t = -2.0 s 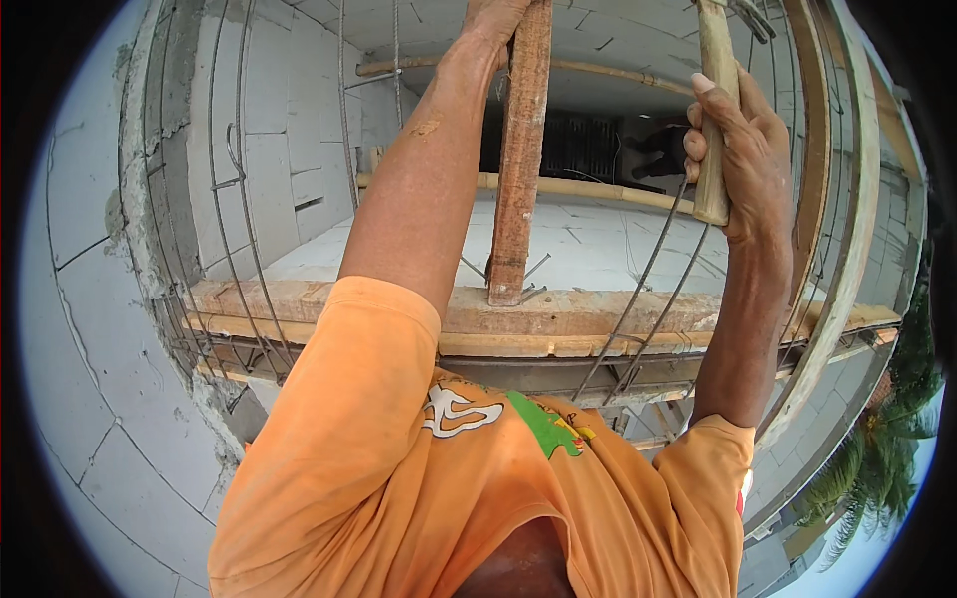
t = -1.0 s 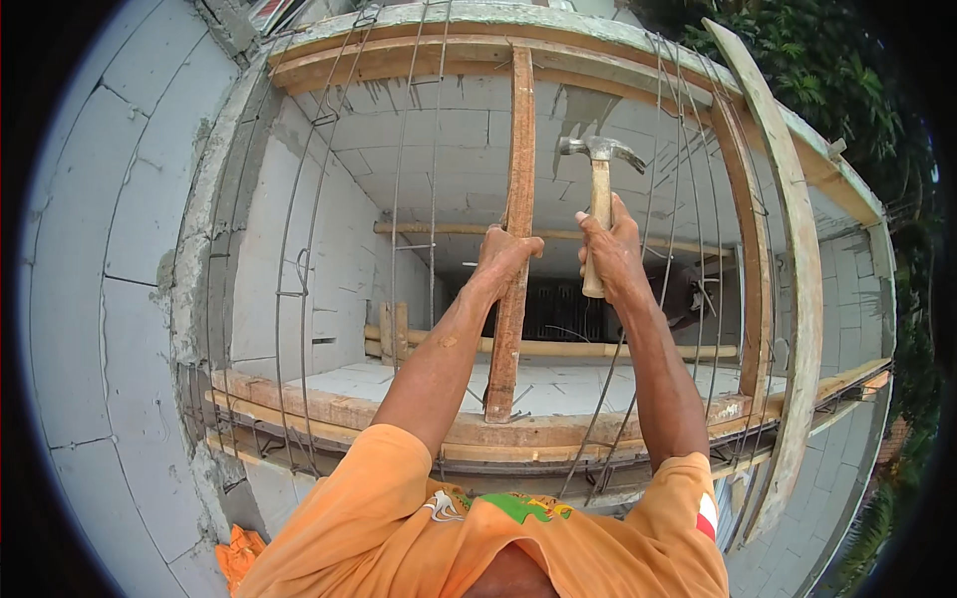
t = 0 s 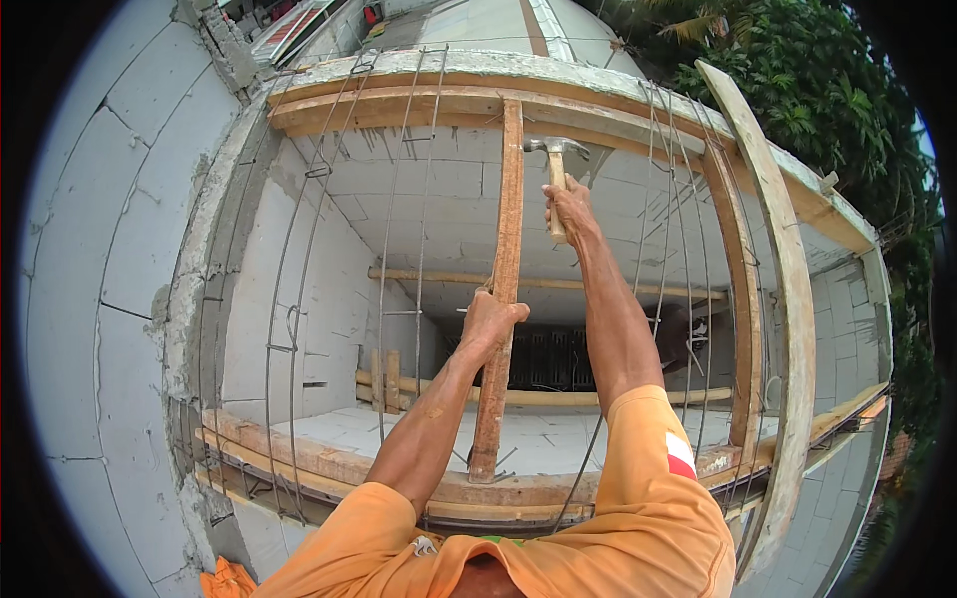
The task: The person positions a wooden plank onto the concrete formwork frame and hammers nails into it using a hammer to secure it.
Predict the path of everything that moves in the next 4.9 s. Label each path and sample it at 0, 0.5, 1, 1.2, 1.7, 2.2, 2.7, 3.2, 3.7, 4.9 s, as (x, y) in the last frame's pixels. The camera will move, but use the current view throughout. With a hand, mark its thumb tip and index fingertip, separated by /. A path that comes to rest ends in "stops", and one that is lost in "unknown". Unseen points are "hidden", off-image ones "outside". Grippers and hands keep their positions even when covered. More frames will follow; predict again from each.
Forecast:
claw hammer with wooden handle: (556, 179) (552, 176) (567, 188) (544, 215) (537, 205) (526, 201) (570, 202) (616, 512) (539, 590) (505, 596)
left hand: (523, 315)/(503, 308) (524, 313)/(496, 304) (522, 312)/(494, 304) (523, 314)/(496, 305) (515, 314)/(497, 301) (516, 318)/(496, 305) (515, 309)/(506, 311) (501, 289)/(499, 286) (511, 251)/(500, 246) (517, 254)/(506, 248)
right hand: (546, 189)/(553, 187) (544, 184)/(550, 184) (552, 186)/(553, 190) (548, 208)/(540, 215) (538, 194)/(528, 202) (532, 197)/(523, 201) (565, 191)/(556, 196) (601, 532)/(628, 485) (517, 595)/(544, 587) (488, 597)/(500, 593)

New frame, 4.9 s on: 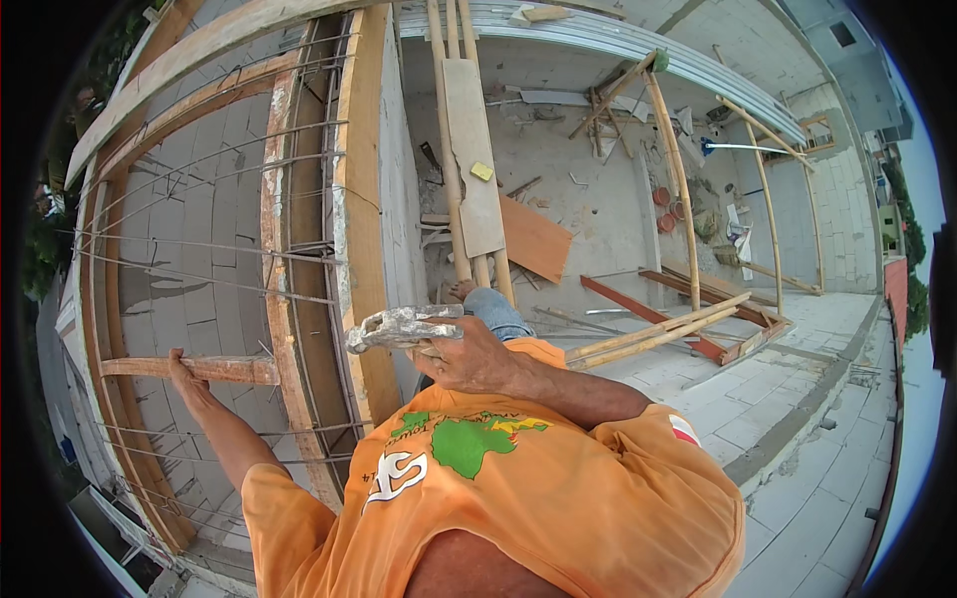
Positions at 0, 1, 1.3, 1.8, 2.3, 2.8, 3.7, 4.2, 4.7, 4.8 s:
claw hammer with wooden handle: (419, 332) (369, 371) (368, 364) (368, 363) (371, 361) (358, 369) stops
left hand: (179, 345)/(183, 352) (188, 344)/(192, 350) (187, 341)/(192, 349) (190, 339)/(194, 346) stops
right hand: (419, 355)/(410, 341) (374, 390)/(343, 370) (377, 385)/(340, 367) (376, 377)/(350, 369) (382, 378)/(352, 370) (369, 382)/(342, 377) (369, 386)/(348, 381) (373, 386)/(355, 377) (366, 388)/(344, 382) (364, 388)/(341, 382)

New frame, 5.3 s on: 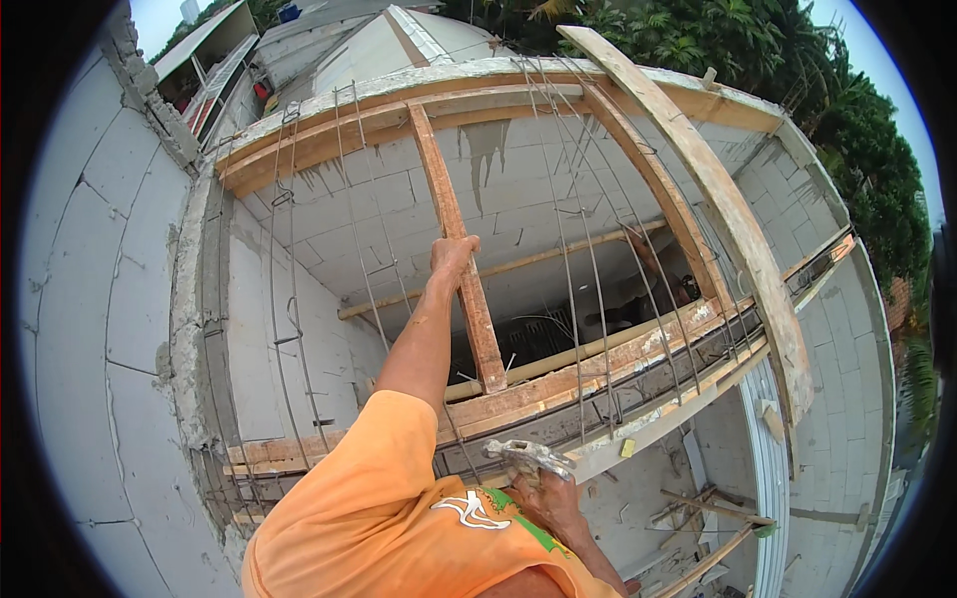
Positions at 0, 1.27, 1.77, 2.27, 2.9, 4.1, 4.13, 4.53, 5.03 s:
claw hammer with wooden handle: (531, 462) (535, 457) (534, 460) (531, 462) (529, 461) (513, 458) stops
left hand: (474, 246)/(465, 251) (479, 247)/(470, 249) (479, 248)/(471, 251) (474, 248)/(465, 252) (474, 245)/(468, 251) (467, 236)/(459, 242) (467, 234)/(458, 241) (471, 280)/(456, 301) (496, 330)/(471, 343)

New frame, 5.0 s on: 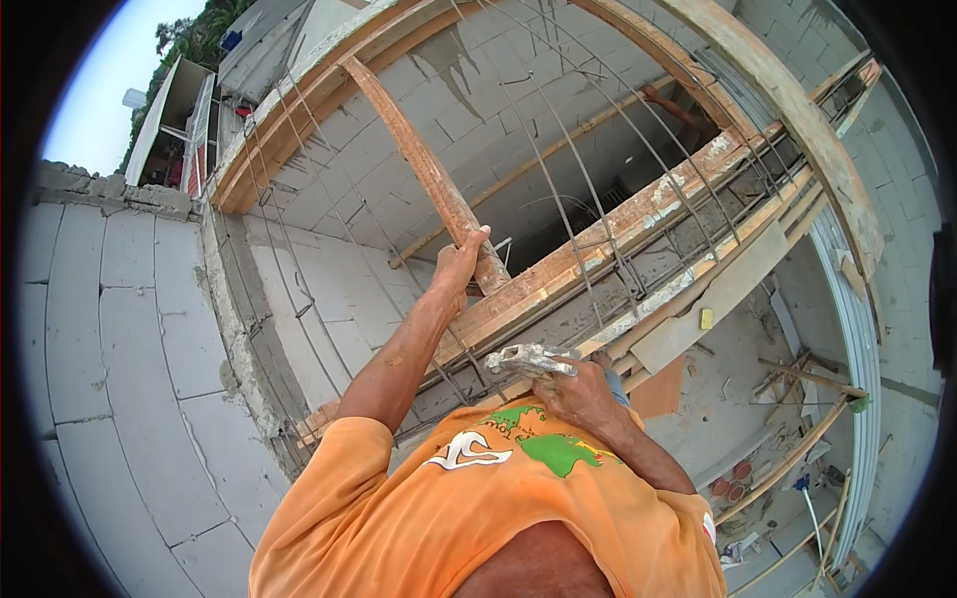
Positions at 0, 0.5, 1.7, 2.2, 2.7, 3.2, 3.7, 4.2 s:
left hand: (485, 228)/(475, 249) (486, 229)/(482, 242) (469, 211)/(465, 237) (483, 222)/(473, 236) (485, 222)/(469, 237) (484, 223)/(469, 237) (491, 225)/(473, 240) (479, 231)/(464, 242)

